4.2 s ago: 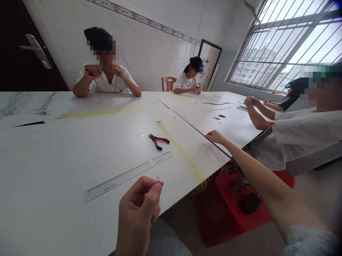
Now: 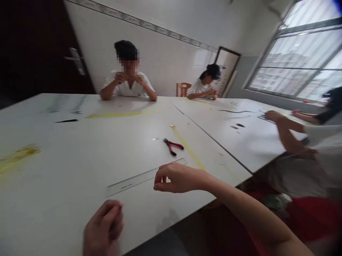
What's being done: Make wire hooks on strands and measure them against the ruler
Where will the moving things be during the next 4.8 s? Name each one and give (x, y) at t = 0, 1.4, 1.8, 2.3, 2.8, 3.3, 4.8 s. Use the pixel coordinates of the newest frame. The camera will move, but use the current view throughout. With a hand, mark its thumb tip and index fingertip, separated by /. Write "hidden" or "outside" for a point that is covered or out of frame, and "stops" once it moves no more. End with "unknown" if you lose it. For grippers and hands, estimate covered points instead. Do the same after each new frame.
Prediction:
gold wire hook on thin yellow strand: hidden (124, 178) (130, 173) (132, 174) (130, 170) (125, 168) (124, 168)
clear plastic ruler: (148, 176) (148, 176) (148, 176) (148, 176) (148, 176) (153, 168) (142, 162)
left hand: (113, 204)/(112, 215) (117, 183)/(117, 182) (127, 174)/(126, 181) (131, 176)/(128, 183) (128, 172)/(123, 183) (123, 171)/(118, 182) (123, 172)/(118, 182)
right hand: (157, 188)/(159, 189) (124, 179)/(126, 182) (133, 171)/(130, 173) (133, 171)/(132, 174) (167, 148)/(173, 146) (138, 188)/(135, 179) (149, 163)/(135, 156)

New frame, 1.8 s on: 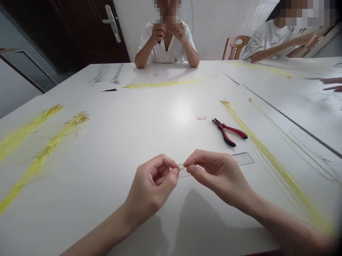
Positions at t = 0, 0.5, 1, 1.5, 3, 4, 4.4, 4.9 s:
gold wire hook on thin yellow strand: (182, 169) (186, 171) (181, 163) (174, 159) (174, 160) (178, 161) (167, 152) (170, 153)
clear plastic ruler: (214, 164) (214, 164) (214, 164) (214, 165) (210, 162) (206, 169) (221, 153) (220, 152)
left hand: (177, 168)/(176, 179) (183, 174)/(180, 185) (180, 166)/(172, 182) (171, 163)/(165, 178) (172, 166)/(166, 181) (177, 166)/(170, 176) (164, 156)/(158, 167) (167, 159)/(160, 172)
right hand: (186, 166)/(183, 170) (187, 167)/(185, 171) (225, 132)/(232, 130) (185, 181)/(180, 169) (210, 156)/(197, 146) (196, 170)/(195, 150) (204, 166)/(201, 139) (203, 161)/(199, 137)

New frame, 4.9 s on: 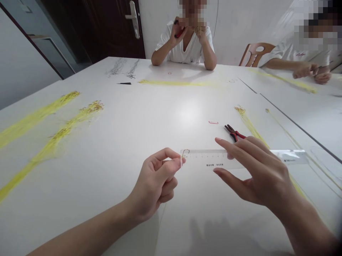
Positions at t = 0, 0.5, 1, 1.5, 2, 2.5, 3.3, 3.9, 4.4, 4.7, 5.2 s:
clear plastic ruler: (244, 159) (247, 160) (248, 158) (248, 158) (249, 158) stops
left hand: (181, 159)/(172, 170) (184, 158)/(179, 169) (183, 160)/(180, 170) (183, 161)/(182, 171) (183, 160)/(180, 170) (183, 160)/(180, 171) stops
right hand: (216, 166)/(217, 141) (218, 169)/(220, 141) (218, 170)/(221, 141) (218, 171)/(222, 141) (218, 171)/(222, 142) (219, 172)/(223, 142) (221, 173)/(224, 142) (220, 172)/(223, 143) stops

